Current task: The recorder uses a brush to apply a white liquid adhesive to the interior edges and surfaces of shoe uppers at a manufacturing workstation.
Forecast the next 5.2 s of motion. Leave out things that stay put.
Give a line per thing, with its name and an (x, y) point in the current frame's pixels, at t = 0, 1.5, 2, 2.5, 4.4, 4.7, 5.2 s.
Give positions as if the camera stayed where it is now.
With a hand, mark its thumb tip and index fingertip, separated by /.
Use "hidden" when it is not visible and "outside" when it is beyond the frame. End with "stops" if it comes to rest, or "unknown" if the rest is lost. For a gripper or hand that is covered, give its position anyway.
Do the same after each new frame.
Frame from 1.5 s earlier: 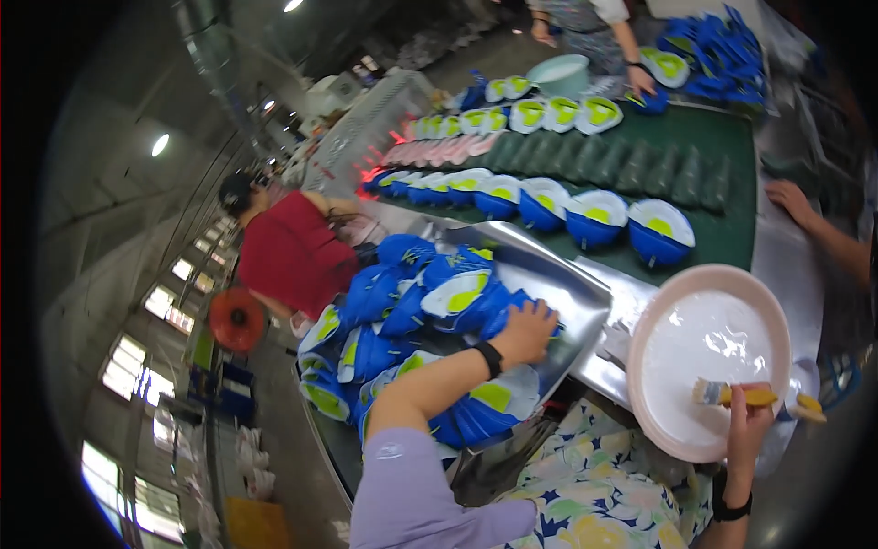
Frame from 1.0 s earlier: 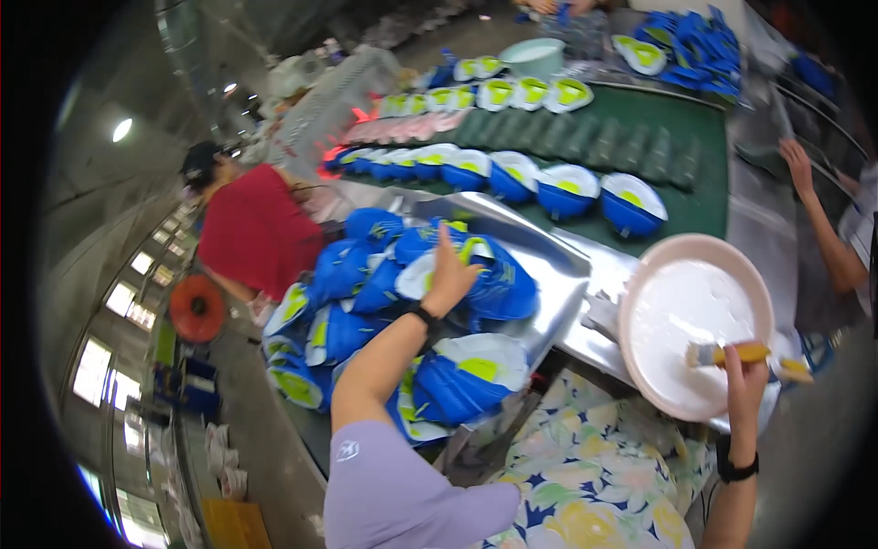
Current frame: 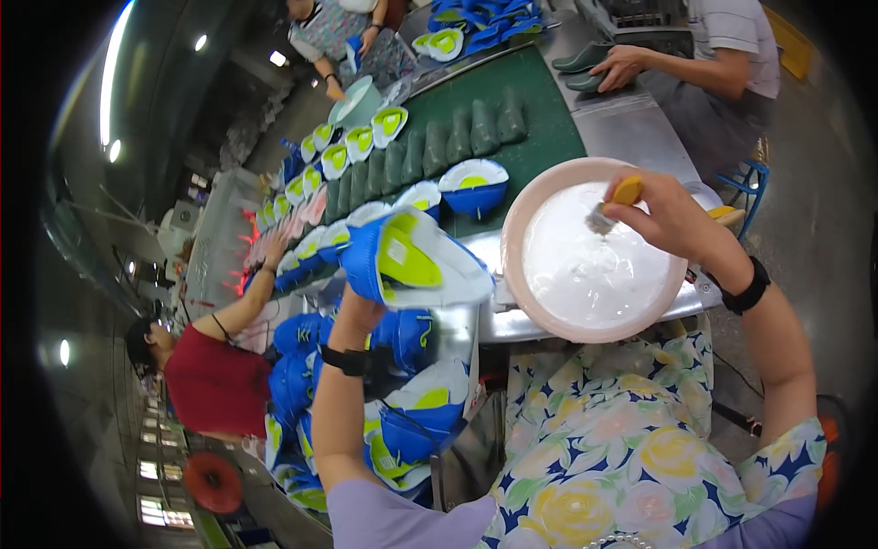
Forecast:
yellow-handled glue brush: (615, 203) (599, 190) (593, 224) (560, 278) (653, 260) (641, 264) (639, 260)
blue shoe upper with lime tongue: (414, 261) hidden (471, 219) (556, 325) (484, 169) stops
blue shoe upper with lime tongue: hidden hidden hidden hidden (419, 328) (422, 344) (418, 285)
right hand: (605, 214)/(613, 203) (592, 177)/(603, 190) (587, 212)/(591, 224) (561, 288)/(563, 271) (648, 261)/(649, 261) (643, 261)/(647, 261) (638, 258)/(644, 259)

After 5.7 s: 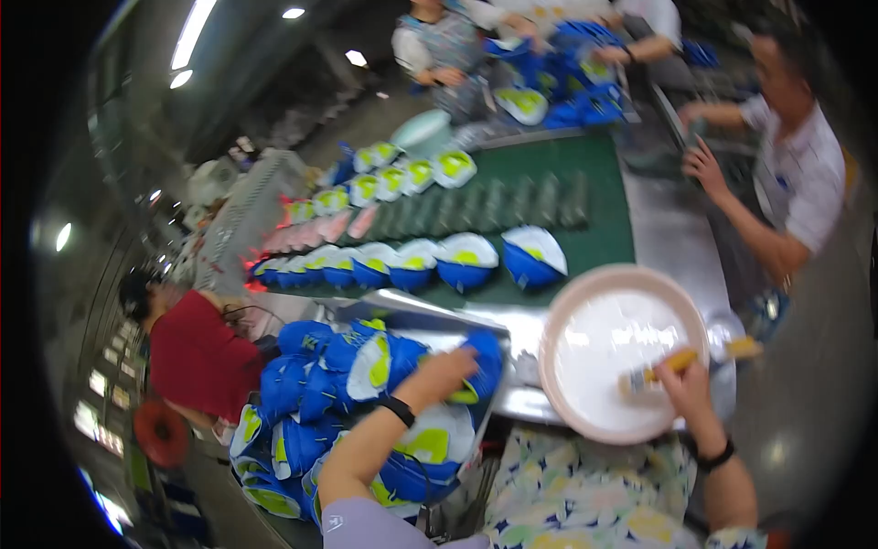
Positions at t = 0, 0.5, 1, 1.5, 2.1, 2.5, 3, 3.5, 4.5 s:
yellow-handled glue brush: (658, 371) (606, 369) (671, 290) (652, 326) (656, 347) (639, 318) (650, 327) (652, 301) (673, 373)
blue shoe upper with lime tongue: (473, 365) (444, 334) (566, 337) (544, 303) (565, 371) (578, 371) (576, 374) (569, 368) (544, 260)
left hand: (458, 375)/(471, 365) (413, 318)/(423, 299) (550, 290)/(573, 283) (490, 308)/(502, 281) (543, 323)/(575, 315) (568, 330)/(592, 318) (552, 328)/(568, 312) (537, 355)/(544, 328) (505, 272)/(502, 253)
right hand: (660, 367)/(664, 366) (605, 382)/(611, 370) (658, 298)/(670, 291) (651, 315)/(649, 329) (644, 364)/(655, 343) (630, 331)/(643, 317) (651, 342)/(657, 328) (640, 315)/(652, 302) (670, 374)/(675, 372)

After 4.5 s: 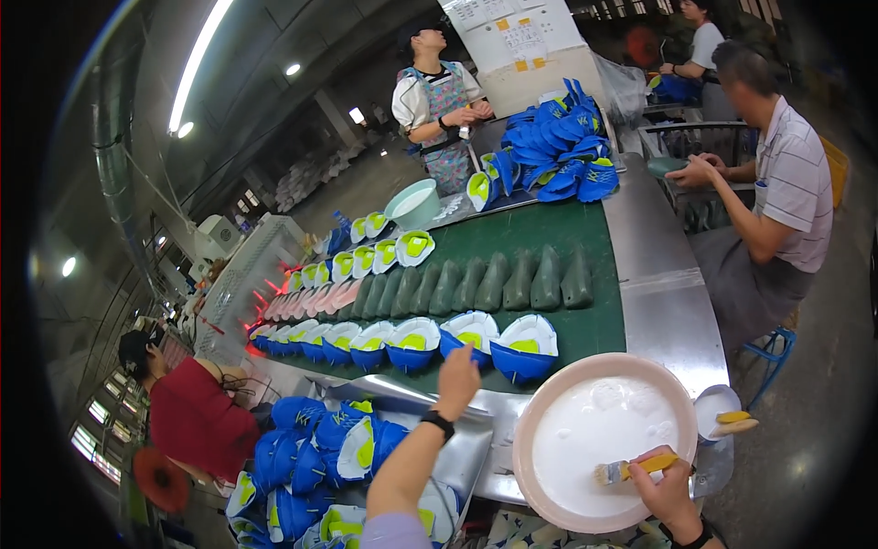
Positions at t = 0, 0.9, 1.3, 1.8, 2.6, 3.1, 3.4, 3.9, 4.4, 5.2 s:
yellow-handled glue brush: (637, 468) (639, 463) (638, 464) (642, 461) (586, 472) (636, 407) (629, 417) (594, 454) (552, 501) (602, 451)
blue shoe upper with lime tongue: (388, 447) (417, 433) (434, 459) (433, 473) (418, 456) (451, 460) (475, 462) (526, 462) outside (584, 536)
left hand: (476, 364)/(472, 345) (378, 435)/(379, 409) (389, 456)/(392, 434) (417, 467)/(435, 455) (384, 414)/(406, 397) unknown
right hand: (632, 470)/(639, 466) (638, 463)/(643, 463) (637, 462)/(643, 461) (641, 460)/(647, 459) (582, 480)/(588, 467) (620, 416)/(640, 405) (623, 412)/(634, 415) (592, 445)/(595, 449) (545, 512)/(554, 496) (606, 461)/(612, 452)

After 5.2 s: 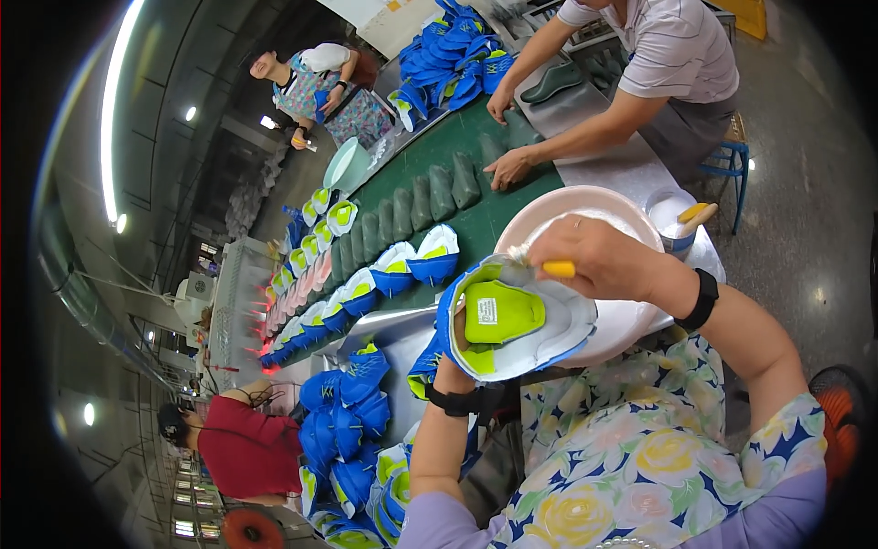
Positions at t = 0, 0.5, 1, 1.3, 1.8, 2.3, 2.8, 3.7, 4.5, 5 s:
yellow-handled glue brush: (540, 265) (551, 230) (605, 285) (613, 280) (549, 303) (556, 224) (566, 219) (540, 281) (557, 235) (532, 244)
blue shoe upper with lime tongue: (516, 318) (492, 308) (472, 224) (417, 258) stops
blue shoe upper with lime tongue: (428, 368) (428, 368) (428, 368) (428, 368) (439, 347) (436, 301) (486, 264) (523, 324) (519, 308) (524, 316)
left hand: (463, 287)/(494, 269) (461, 314)/(464, 287) (467, 243)/(460, 233) (450, 275)/(449, 258) (430, 374)/(441, 358) (398, 311)/(391, 293) (461, 282)/(442, 259) (493, 307)/(491, 278) (473, 287)/(494, 270) (477, 288)/(491, 267)
right hand: (551, 275)/(549, 262) (540, 237)/(559, 228) (601, 285)/(609, 281) (609, 283)/(614, 283) (549, 315)/(554, 303) (551, 233)/(559, 225) (553, 214)/(573, 222) (534, 301)/(533, 278) (557, 252)/(560, 237) (532, 258)/(542, 239)

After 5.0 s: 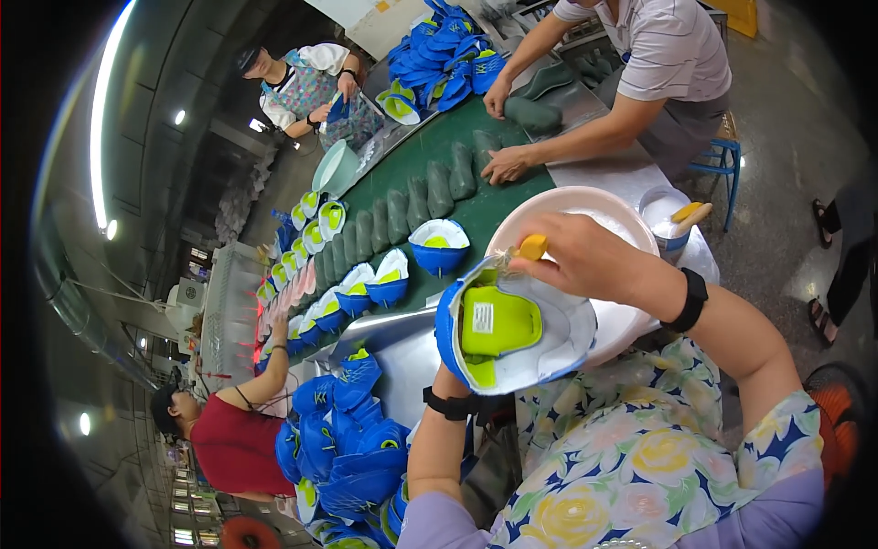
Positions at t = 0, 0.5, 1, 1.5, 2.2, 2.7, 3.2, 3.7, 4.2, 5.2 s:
yellow-handled glue brush: (521, 253) (584, 259) (605, 298) (611, 281) (594, 291) (579, 281) (550, 317) (529, 236) (541, 267) (492, 339)
blue shoe upper with lime tongue: (514, 327) (428, 264) (479, 225) (431, 245) stops
blue shoe upper with lime tongue: (427, 410) (427, 410) (432, 419) (434, 425) (396, 369) (396, 390) (329, 377) (458, 335) (456, 316) (514, 392)
left hand: (466, 295)/(480, 273) (427, 293)/(420, 273) (476, 255)/(461, 239) (446, 428)/(434, 394) (450, 348)/(447, 327) (445, 399)/(443, 374) (312, 354)/(301, 339) (422, 270)/(405, 247) (454, 278)/(433, 254) (476, 322)/(471, 291)
right hand: (522, 267)/(532, 247) (577, 260)/(596, 260) (600, 299)/(608, 297) (608, 280)/(613, 278) (588, 291)/(599, 285) (571, 279)/(578, 276) (550, 321)/(549, 307) (521, 253)/(540, 233) (531, 259)/(547, 267) (495, 357)/(492, 335)

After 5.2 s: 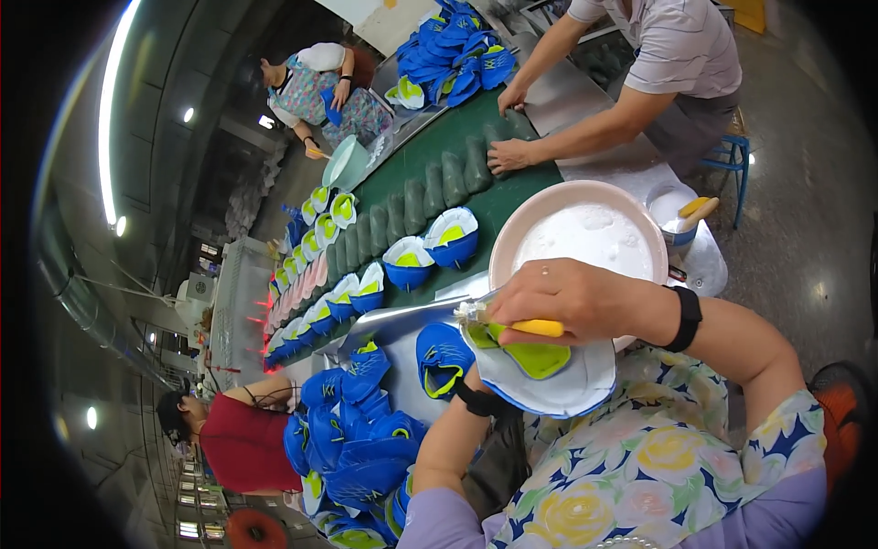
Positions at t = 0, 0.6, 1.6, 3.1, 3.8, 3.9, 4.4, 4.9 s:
yellow-handled glue brush: (510, 320) (571, 227) (608, 280) (539, 219) (561, 255) (556, 265) (559, 255) (527, 253)
blue shoe upper with lime tongue: (538, 360) (527, 317) (467, 208) (450, 236) stops
blue shoe upper with lime tongue: (443, 360) (443, 360) (443, 360) (474, 307) (479, 286) (476, 285) (498, 314) (519, 318)
left hand: (492, 308)/(487, 278) (490, 287)/(510, 269) (462, 248)/(460, 243) (443, 314)/(440, 299) (480, 291)/(462, 269) (475, 293)/(455, 272) (455, 297)/(455, 283) (492, 306)/(492, 289)
right hand: (513, 338)/(511, 316) (570, 255)/(580, 241) (603, 282)/(614, 278) (536, 232)/(547, 215) (549, 247)/(569, 256) (546, 258)/(564, 266) (551, 267)/(557, 253) (519, 267)/(530, 249)

